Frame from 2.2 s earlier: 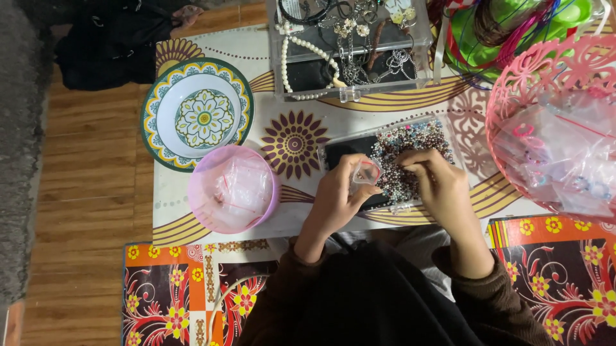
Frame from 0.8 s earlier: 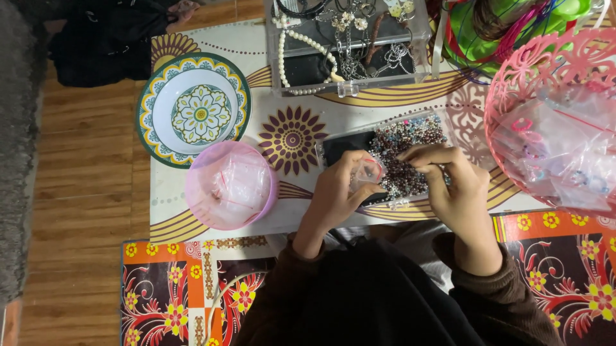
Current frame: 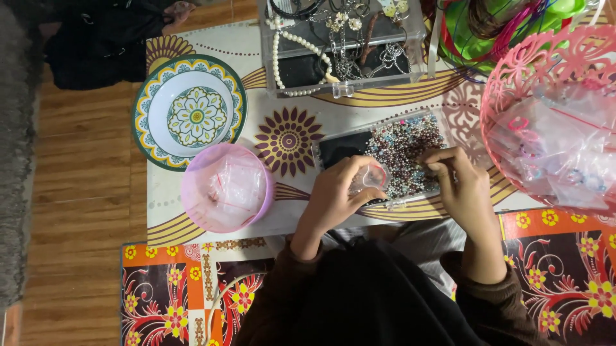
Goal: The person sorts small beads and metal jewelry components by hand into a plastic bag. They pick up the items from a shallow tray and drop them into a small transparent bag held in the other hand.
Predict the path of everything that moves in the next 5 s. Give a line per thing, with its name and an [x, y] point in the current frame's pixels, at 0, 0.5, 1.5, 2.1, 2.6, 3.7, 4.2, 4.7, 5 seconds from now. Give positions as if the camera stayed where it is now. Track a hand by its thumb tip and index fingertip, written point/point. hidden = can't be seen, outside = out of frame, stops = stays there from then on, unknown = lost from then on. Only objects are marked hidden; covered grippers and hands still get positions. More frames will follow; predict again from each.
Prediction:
small transparent zip bag: [370, 178] [371, 178] [352, 168] [358, 169] [363, 173] [365, 174] [360, 171] [349, 166] [347, 166]
left hand: [389, 195]/[380, 165] [387, 191]/[379, 164] [365, 172]/[364, 153] [371, 177]/[368, 157] [380, 185]/[371, 162] [382, 189]/[372, 161] [378, 184]/[369, 158] [367, 173]/[357, 151] [365, 173]/[354, 151]
right hand: [429, 161]/[428, 160] [423, 171]/[423, 165] [405, 167]/[405, 161] [395, 183]/[392, 178] [417, 163]/[417, 166] [406, 169]/[408, 169] [394, 167]/[396, 164] [404, 146]/[402, 140] [391, 151]/[384, 145]

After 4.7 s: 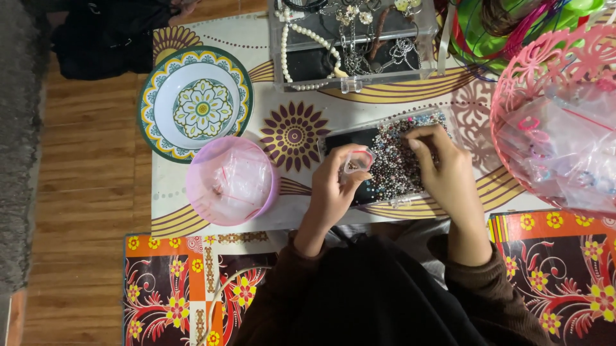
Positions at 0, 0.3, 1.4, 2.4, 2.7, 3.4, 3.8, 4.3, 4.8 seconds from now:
right hand: [413, 143]/[411, 137] [399, 148]/[392, 142] [400, 145]/[394, 143] [420, 147]/[412, 142] [419, 147]/[411, 141] [380, 149]/[382, 149] [401, 144]/[400, 141] [399, 141]/[399, 137] [385, 137]/[392, 134]

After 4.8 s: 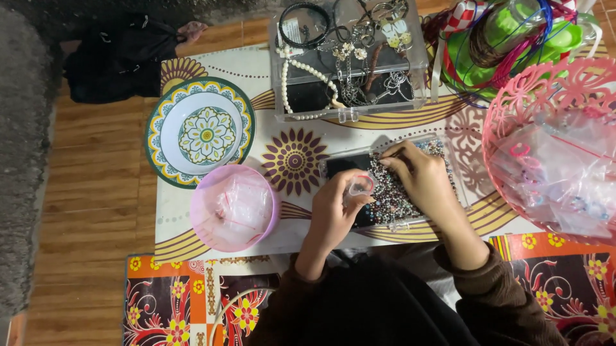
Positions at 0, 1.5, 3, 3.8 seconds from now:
right hand: [381, 163]/[388, 160] [397, 172]/[407, 170] [411, 160]/[420, 158] [416, 169]/[412, 166]

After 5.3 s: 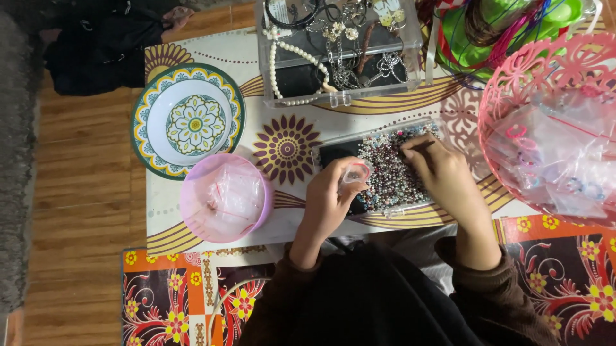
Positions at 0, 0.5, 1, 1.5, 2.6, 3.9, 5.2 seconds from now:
small transparent zip bag: [353, 175] [355, 175] [368, 175] [372, 172] [373, 177] [363, 171] [370, 175]
left hand: [371, 184]/[362, 161] [372, 185]/[363, 162] [383, 188]/[370, 161] [386, 185]/[375, 163] [385, 191]/[375, 165] [380, 185]/[370, 156] [386, 188]/[372, 162]
right hand: [407, 155]/[407, 152] [398, 166]/[408, 161] [396, 166]/[404, 160] [391, 168]/[406, 166] [388, 168]/[405, 167] [391, 168]/[398, 166] [398, 164]/[404, 157]

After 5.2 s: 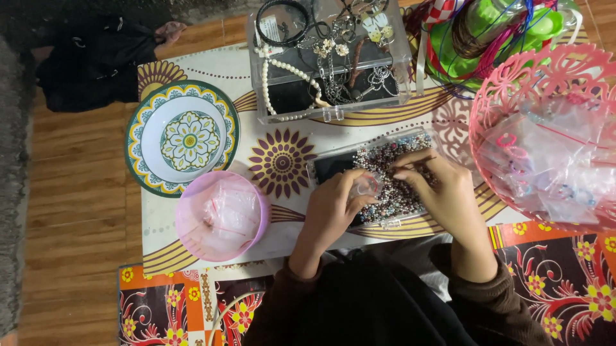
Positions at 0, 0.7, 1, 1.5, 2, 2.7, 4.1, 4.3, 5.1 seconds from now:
right hand: [392, 175]/[398, 168] [390, 179]/[396, 174] [386, 170]/[393, 165] [388, 168]/[398, 166] [374, 162]/[387, 157] [378, 154]/[388, 150] [391, 169]/[400, 162] [394, 157]/[413, 157] [383, 165]/[390, 160]

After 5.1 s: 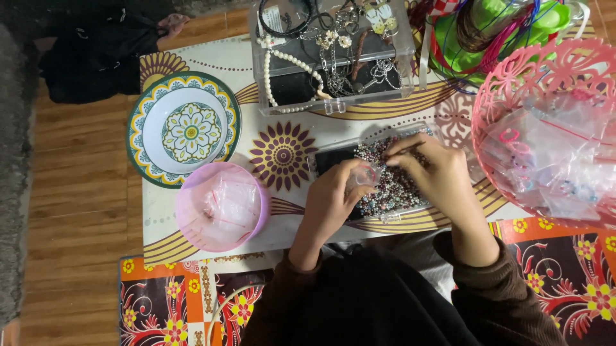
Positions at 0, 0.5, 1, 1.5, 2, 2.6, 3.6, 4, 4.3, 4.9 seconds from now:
small transparent zip bag: [364, 177] [348, 168] [345, 167] [348, 167] [346, 167] [341, 165] [355, 173] stops
left hand: [380, 189]/[365, 162] [364, 179]/[352, 155] [361, 176]/[348, 153] [363, 177]/[351, 154] [362, 177]/[349, 155] [358, 174]/[345, 151] [371, 183]/[359, 156] [372, 185]/[361, 157] stops
right hand: [385, 159]/[393, 154] [369, 187]/[372, 176] [366, 159]/[380, 157] [367, 158]/[374, 152] [368, 152]/[376, 144] [393, 162]/[390, 157] [399, 150]/[402, 146] [388, 155]/[406, 159] [378, 162]/[385, 158] [382, 167]/[386, 161]

